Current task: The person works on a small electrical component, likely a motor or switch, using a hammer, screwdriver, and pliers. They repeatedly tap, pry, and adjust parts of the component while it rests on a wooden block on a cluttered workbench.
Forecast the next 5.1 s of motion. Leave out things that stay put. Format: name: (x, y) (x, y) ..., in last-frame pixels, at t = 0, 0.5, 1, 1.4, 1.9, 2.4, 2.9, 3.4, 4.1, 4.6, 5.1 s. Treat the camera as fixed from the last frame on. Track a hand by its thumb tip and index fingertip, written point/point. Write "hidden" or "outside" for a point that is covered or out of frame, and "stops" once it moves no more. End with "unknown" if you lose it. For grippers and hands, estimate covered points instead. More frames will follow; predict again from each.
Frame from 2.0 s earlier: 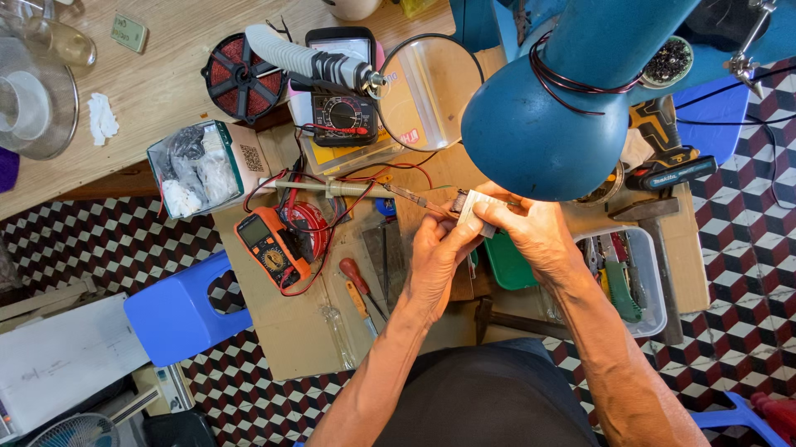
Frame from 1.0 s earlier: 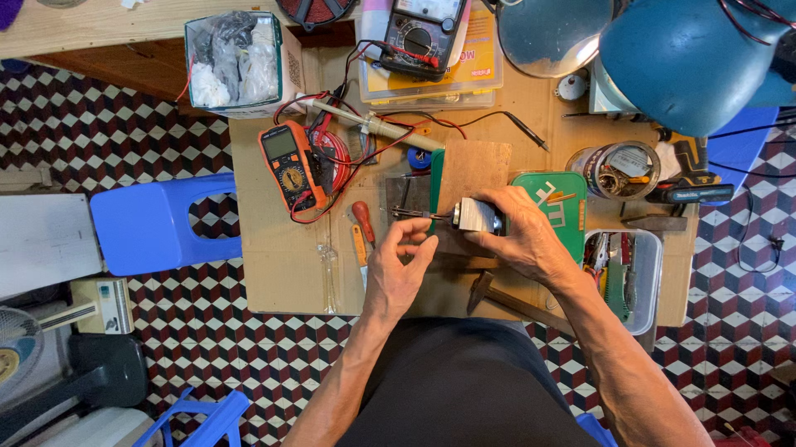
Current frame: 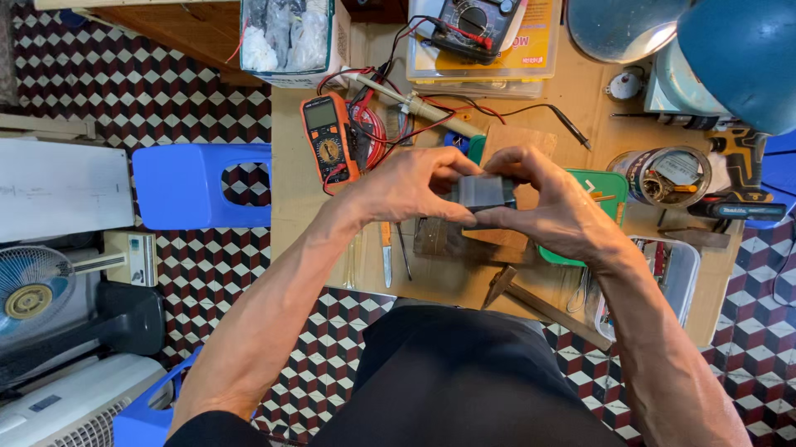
small motor with laminated metal core and shaft: (481, 192) (329, 210) (341, 233) (397, 183) (548, 189) (547, 176) (553, 169) stops
knife with orange handle: (386, 246) (386, 246) (386, 246) (378, 292) (605, 297) (615, 186) (616, 174) (633, 193) (595, 173) (581, 176) (600, 173)
left hand: (464, 222)/(474, 172) (317, 215)/(324, 210) (322, 236)/(341, 239) (378, 187)/(388, 176) (540, 186)/(542, 166) (527, 195)/(545, 155) (546, 188)/(544, 150) (549, 190)/(547, 148) (544, 193)/(543, 149) stops
right hand: (482, 222)/(490, 170) (406, 263)/(405, 257) (377, 252)/(363, 239) (347, 314)/(335, 305) (588, 302)/(576, 291) (572, 180)/(573, 169) (576, 175)/(571, 166) (621, 202)/(600, 185) (570, 206)/(579, 161) (561, 207)/(565, 165) (568, 202)/(584, 166)

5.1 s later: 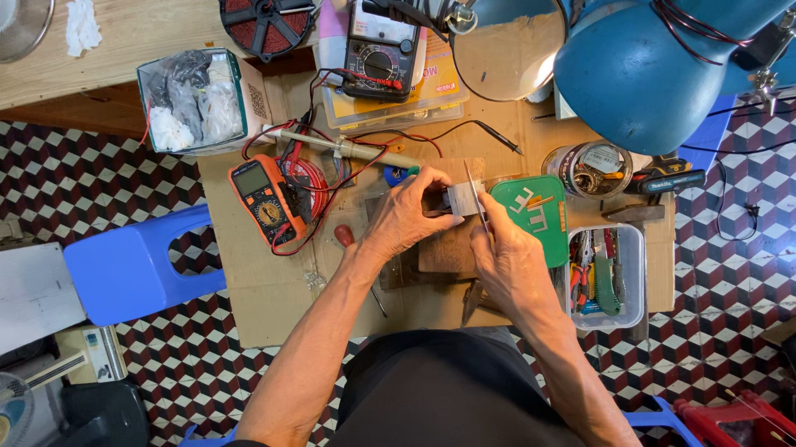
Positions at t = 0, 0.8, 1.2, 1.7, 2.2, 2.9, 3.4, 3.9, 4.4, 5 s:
small motor with laminated metal core and shaft: (463, 199) (462, 201) (463, 199) (463, 199) (462, 198) (464, 206) (467, 216) (470, 222) (465, 218) (462, 214)
knife with orange handle: (483, 216) (477, 219) (471, 220) (468, 218) (464, 216) (462, 228) (481, 257) (484, 259) (482, 255) (478, 249)
left hand: (458, 221)/(445, 182) (460, 222)/(445, 183) (457, 221)/(444, 183) (457, 221)/(444, 183) (458, 221)/(440, 183) (465, 231)/(437, 186) (471, 241)/(451, 203) (470, 253)/(457, 205) (479, 237)/(457, 202) (473, 229)/(453, 200)
right hand: (477, 228)/(481, 194) (478, 237)/(475, 189) (473, 237)/(469, 196) (472, 238)/(467, 200) (467, 238)/(465, 196) (471, 255)/(470, 214) (483, 272)/(482, 252) (488, 257)/(472, 274) (484, 254)/(476, 278) (483, 253)/(480, 282)

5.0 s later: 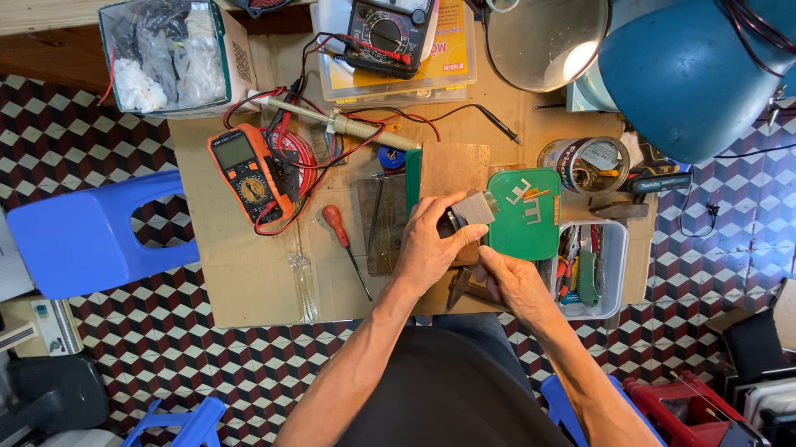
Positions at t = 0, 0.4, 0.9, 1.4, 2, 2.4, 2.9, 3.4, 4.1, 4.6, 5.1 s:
knife with orange handle: (481, 247) (482, 249) (486, 244) (488, 246) (479, 251) (480, 255) (497, 269) stops
left hand: (484, 230)/(462, 196) (484, 231)/(462, 192) (477, 247)/(457, 184) stops
right hand: (487, 252)/(480, 281) (487, 248)/(477, 273) (489, 248)/(476, 270) (489, 255)/(486, 258) (491, 256)/(492, 266) (492, 257)/(490, 264) (541, 224)/(560, 218) (532, 216)/(547, 215) (551, 230)/(554, 229) (529, 218)/(546, 207) (522, 198)/(538, 185)

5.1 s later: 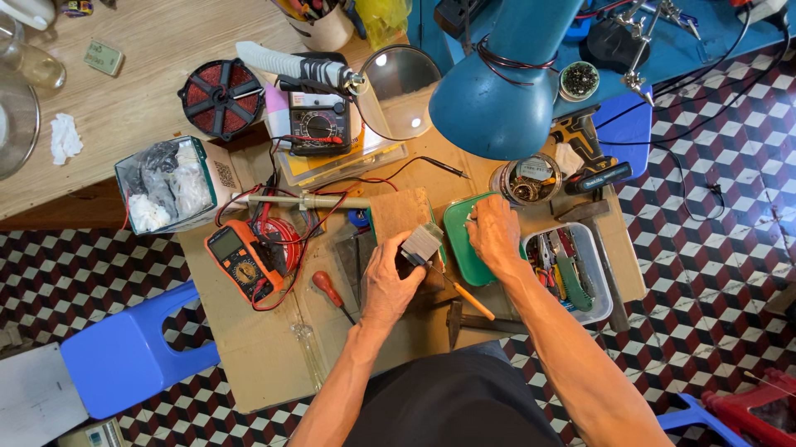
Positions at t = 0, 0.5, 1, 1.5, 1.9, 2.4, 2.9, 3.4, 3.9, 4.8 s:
small motor with laminated metal core and shaft: (420, 245) (417, 246) (413, 246) (406, 249) (410, 248) (407, 251) (407, 255) (413, 254) (413, 254) (405, 258)
knife with orange handle: (460, 291) (460, 291) (460, 291) (460, 291) (460, 291) (442, 285) (438, 285) (426, 310) stops
hammer with wooden handle: (489, 323) (489, 323) (489, 323) (489, 323) (489, 323) (489, 323) (489, 323) (491, 326) (498, 337) (433, 272)
E-shaped metal lamination: (473, 214) (465, 226) (456, 241) (454, 244) (466, 232) stops
E-shaped metal lamination: hidden hidden hidden hidden (472, 240) (487, 248) stops
thin orange strips: (478, 219) (470, 223) (460, 228) (468, 230) (475, 224) (484, 218) stops
left hand: (419, 266)/(407, 235) (414, 266)/(401, 236) (414, 269)/(394, 233) (395, 286)/(380, 260) (383, 281)/(368, 256) (411, 274)/(390, 243) (411, 273)/(395, 242) (402, 276)/(403, 239) (411, 270)/(404, 240) (412, 270)/(399, 245)
right hand: (468, 224)/(476, 210) (468, 228)/(475, 208) (453, 238)/(454, 230) (453, 243)/(453, 229) (467, 231)/(470, 219) (432, 278)/(430, 277) (446, 282)/(440, 281) (480, 339)/(484, 314) (492, 340)/(499, 326) (434, 285)/(434, 256)

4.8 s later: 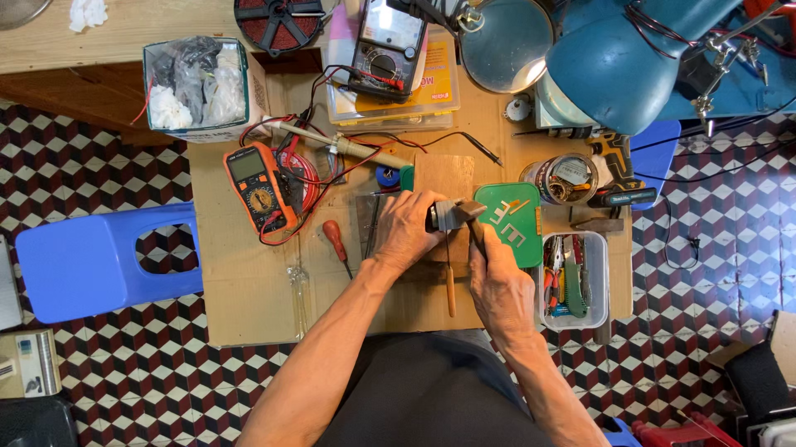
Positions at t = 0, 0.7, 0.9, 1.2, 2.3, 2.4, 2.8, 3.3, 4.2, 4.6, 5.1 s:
hammer with wooden handle: (476, 235) (470, 219) (470, 218) (478, 218) (470, 218) (462, 218) (469, 222) (496, 315) (487, 302) (506, 316) (501, 233)
left hand: (444, 231)/(441, 203) (441, 230)/(440, 200) (443, 230)/(440, 200) (443, 230)/(441, 200) (440, 229)/(433, 196) (441, 229)/(434, 195) (440, 228)/(431, 198) (443, 229)/(430, 203) (425, 239)/(421, 221) (459, 260)/(459, 263) (465, 251)/(472, 271)
right hand: (477, 247)/(485, 219) (467, 233)/(475, 209) (469, 232)/(476, 210) (476, 233)/(483, 207) (471, 237)/(475, 211) (467, 233)/(471, 210) (468, 232)/(472, 210) (495, 322)/(504, 304) (497, 272)/(496, 266) (488, 313)/(495, 301) (513, 254)/(514, 235)

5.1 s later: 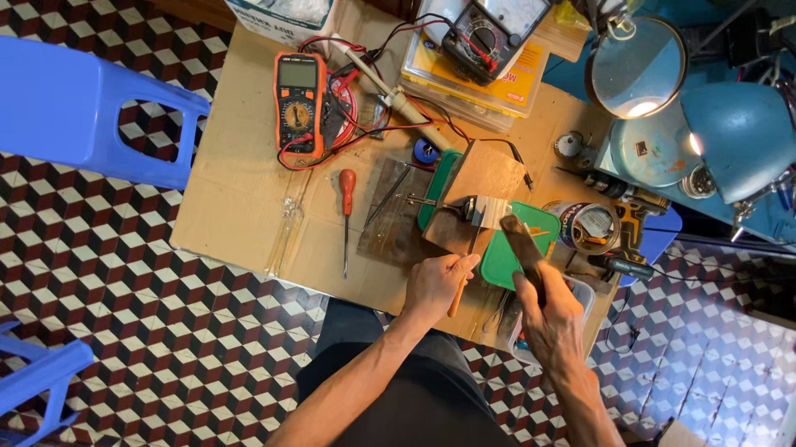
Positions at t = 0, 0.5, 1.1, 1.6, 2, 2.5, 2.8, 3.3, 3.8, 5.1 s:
knife with orange handle: (465, 274) (467, 270) (470, 272) (471, 274) (473, 275) (471, 278) (472, 278) (471, 280) (471, 290) (475, 286)
hammer with wooden handle: (527, 257) (522, 241) (509, 228) (523, 218) (511, 219) (509, 216) (509, 218) (553, 247) (491, 349) (468, 283)
left hand: (475, 257)/(468, 279) (478, 254)/(471, 276) (481, 252)/(475, 279) (482, 251)/(479, 277) (483, 252)/(478, 283) (483, 253)/(477, 283) (482, 253)/(478, 282) (478, 256)/(474, 285) (465, 259)/(463, 272) (452, 227)/(458, 194)
right hand: (524, 281)/(531, 264) (518, 247)/(526, 230) (517, 238)/(523, 221) (521, 231)/(529, 220) (516, 232)/(523, 224) (514, 229)/(523, 226) (509, 233)/(517, 229) (544, 268)/(548, 254) (459, 326)/(471, 314) (501, 234)/(516, 235)

